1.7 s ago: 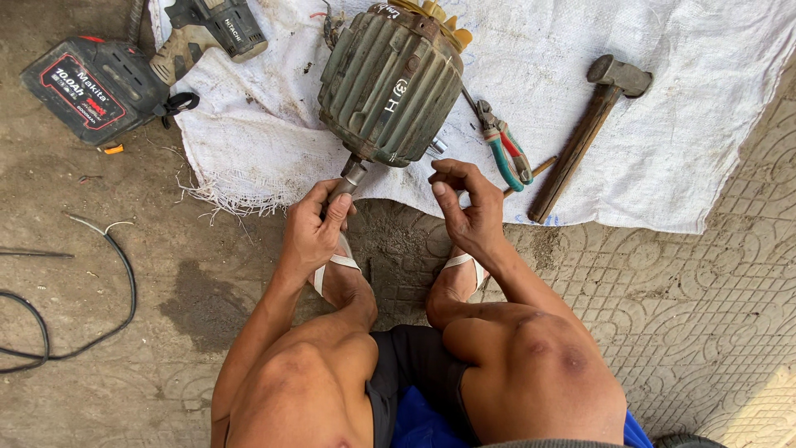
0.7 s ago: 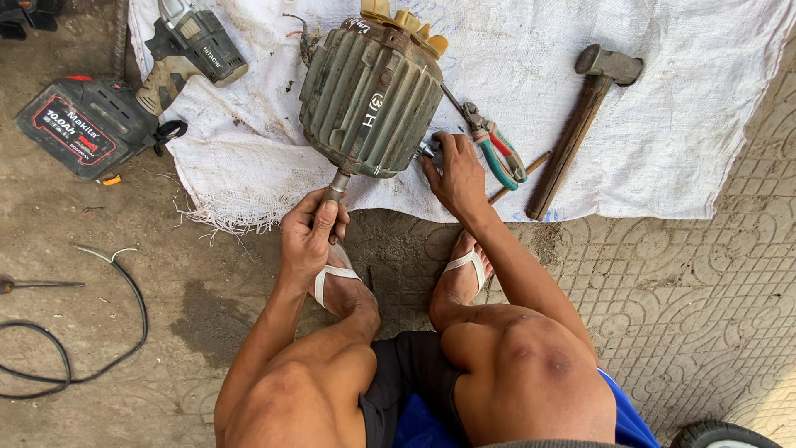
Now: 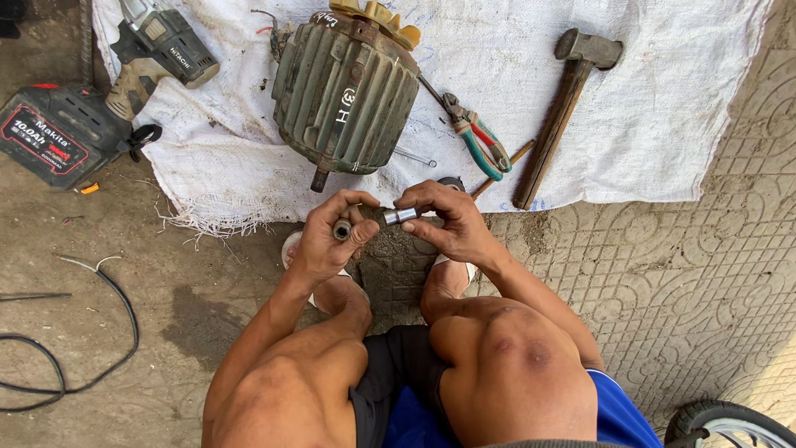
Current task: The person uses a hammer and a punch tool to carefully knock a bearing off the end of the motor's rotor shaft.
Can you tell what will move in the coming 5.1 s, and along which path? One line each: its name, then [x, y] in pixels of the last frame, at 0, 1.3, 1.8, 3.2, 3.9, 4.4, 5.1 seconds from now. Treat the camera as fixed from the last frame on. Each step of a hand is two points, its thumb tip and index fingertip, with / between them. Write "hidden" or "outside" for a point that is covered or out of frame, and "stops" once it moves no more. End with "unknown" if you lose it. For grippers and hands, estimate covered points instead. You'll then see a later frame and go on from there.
cordless impact wrench with battery: [129, 92] [129, 92] [129, 92] [129, 92] [100, 91] [272, 276] [367, 339]
shiny chrome socket: [399, 215] [314, 179] hidden [516, 255] [389, 193] [403, 195] [403, 195]
long dull steel socket: [342, 229] [297, 216] [332, 252] [207, 114] stops
short black socket adapter: [374, 215] hidden hidden [244, 149] stops
thin dark driver bit: hidden hidden hidden hidden [63, 13] [130, 74] [198, 137]
left hand: [375, 228]/[371, 210] [313, 195]/[322, 194] [359, 247]/[349, 229] [202, 194]/[188, 173] [152, 101]/[91, 38] [213, 251]/[249, 247] [185, 71]/[191, 107]
right hand: [404, 232]/[402, 208] [383, 188]/[373, 193] [342, 231]/[336, 227] [488, 261]/[510, 252] [372, 198]/[408, 184] [255, 315]/[278, 271] [334, 347]/[344, 323]

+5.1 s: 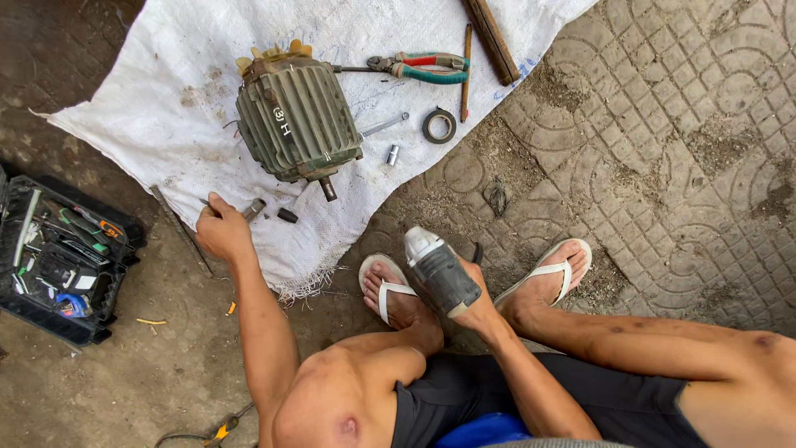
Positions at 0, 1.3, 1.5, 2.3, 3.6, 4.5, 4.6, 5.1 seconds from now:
cordless impact wrench with battery: [450, 284] [475, 288] [489, 285] [475, 297] [445, 298] [429, 285] [415, 268] [387, 240]
shiny chrome socket: [393, 154] [400, 213] [409, 219] [410, 218] [383, 220] [382, 225] [364, 213] [323, 196]
thin dark driver bit: [209, 205] [234, 195] stops
left hand: [207, 189]/[229, 209] [393, 214]/[402, 206] [405, 227]/[413, 220] [413, 218]/[425, 223] [373, 220]/[394, 221] [368, 230]/[400, 234] [351, 225]/[384, 222] [311, 210]/[339, 205]
right hand: [411, 298]/[415, 279] [475, 245]/[448, 244] [496, 257]/[472, 256] [450, 300]/[454, 282] [416, 276]/[426, 287] [416, 280]/[418, 266] [398, 272]/[401, 252] [378, 242]/[363, 222]

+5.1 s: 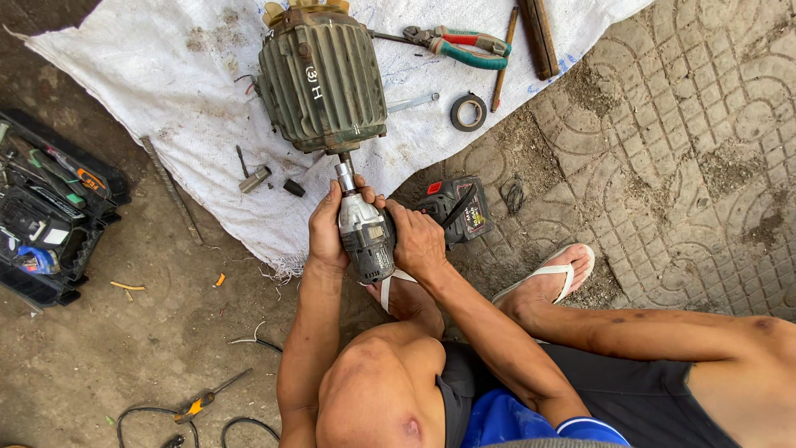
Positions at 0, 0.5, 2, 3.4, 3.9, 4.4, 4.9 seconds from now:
cordless impact wrench with battery: [408, 229] [401, 220] [402, 207] [404, 211] [402, 229] [385, 203] [381, 197]
shiny chrome socket: [346, 175] [337, 162] [336, 161] [342, 163] [331, 198] [312, 164] [313, 164]
left hand: [335, 189]/[365, 187] [327, 173]/[360, 166] [369, 209]/[347, 196] [371, 219]/[350, 198] [318, 171]/[325, 171] [313, 163]/[312, 164] [336, 200]/[311, 204]
right hand: [397, 230]/[384, 208] [390, 219]/[378, 197] [384, 210]/[376, 197] [390, 239]/[382, 202] [395, 252]/[377, 222] [366, 208]/[358, 193] [362, 201]/[357, 192]

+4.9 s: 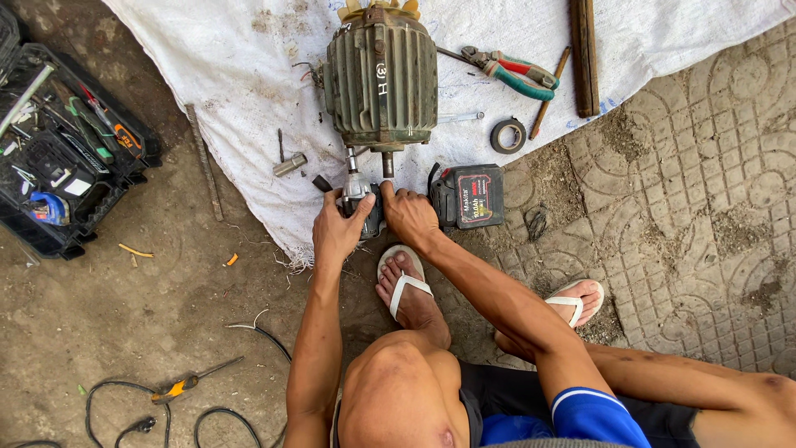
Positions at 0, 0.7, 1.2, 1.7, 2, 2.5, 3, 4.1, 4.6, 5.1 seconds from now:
cordless impact wrench with battery: [413, 204] [413, 204] [412, 204] [413, 207] [414, 229] [461, 240] [488, 206] [482, 206] [484, 204] [487, 214]
shiny chrome socket: [352, 161] [353, 159] [351, 158] [352, 161] [350, 190] [387, 211] [425, 157] [425, 153] [424, 153] [426, 168]
left hand: [372, 199]/[341, 199] [377, 203]/[363, 210] [376, 198]/[362, 206] [376, 206]/[364, 211] [339, 175]/[347, 188] [341, 179]/[358, 192] [412, 179]/[417, 189] [443, 205]/[423, 213] [444, 206]/[424, 214] [442, 220]/[425, 229]
right hand: [393, 205]/[389, 196] [392, 203]/[388, 192] [391, 202]/[388, 197] [392, 203]/[390, 200] [397, 232]/[392, 219] [441, 249]/[432, 234] [466, 205]/[460, 194] [458, 204]/[454, 196] [456, 204]/[454, 195] [465, 215]/[459, 199]

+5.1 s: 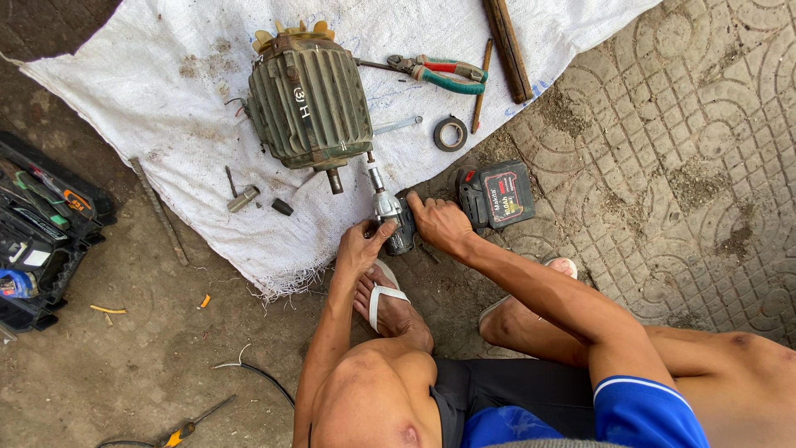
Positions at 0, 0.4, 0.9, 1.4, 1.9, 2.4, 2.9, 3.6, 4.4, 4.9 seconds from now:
cordless impact wrench with battery: [443, 212] [465, 224] [501, 236] [522, 217] [556, 210] [541, 112] outside outside stops
shiny chrome socket: [376, 178] [398, 194] [426, 209] [441, 186] [457, 184] [417, 98] outside outside stops
small motor bolt: [369, 156] [369, 156] [388, 168] [342, 183] [296, 198] [252, 212] stops
left hand: [398, 226]/[386, 237] [391, 189]/[377, 200] [380, 172]/[397, 185] [270, 215]/[256, 209] [285, 209]/[267, 192] [279, 181]/[284, 175] [279, 165]/[311, 154] [277, 167]/[294, 154] [283, 169]/[310, 163] [308, 211]/[313, 203]
right hand: [422, 217]/[414, 202] [444, 236]/[435, 220] [482, 253]/[471, 241] [498, 239]/[487, 217] [534, 236]/[512, 213] [501, 149]/[487, 128] [427, 11]/outside outside [432, 91]/[439, 69] [323, 24]/[321, 13]

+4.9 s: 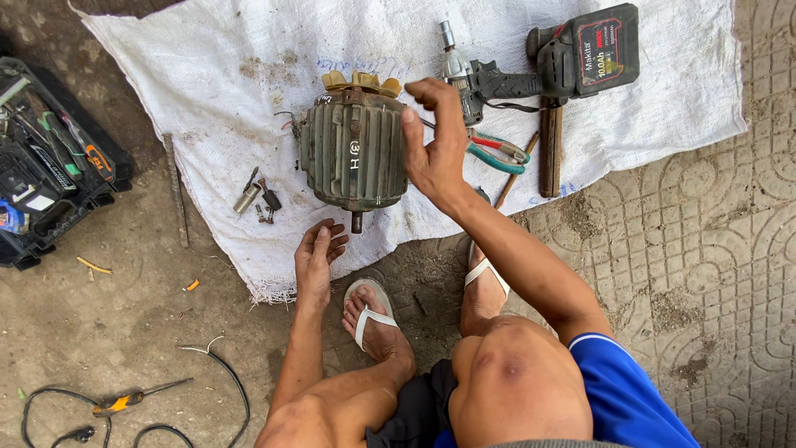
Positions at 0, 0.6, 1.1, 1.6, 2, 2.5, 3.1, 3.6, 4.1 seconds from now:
wooden-handled hammer: [550, 124] [550, 124] [550, 124] [550, 124] [550, 124] [550, 124] [550, 124] [550, 117] [569, 106]
left hand: [326, 236]/[331, 228] [317, 226]/[326, 220] [327, 227]/[328, 215] [320, 220]/[295, 184] [319, 217]/[304, 186] [321, 222]/[305, 197] [317, 209]/[302, 183] [328, 227]/[319, 219] [372, 201]/[345, 204]
right hand: [411, 118]/[409, 98] [447, 83]/[448, 63] [406, 95]/[397, 79] [405, 101]/[392, 98] [408, 109]/[390, 101] [407, 111]/[399, 95] [404, 104]/[392, 96] [531, 128]/[572, 115] [557, 130]/[562, 134]

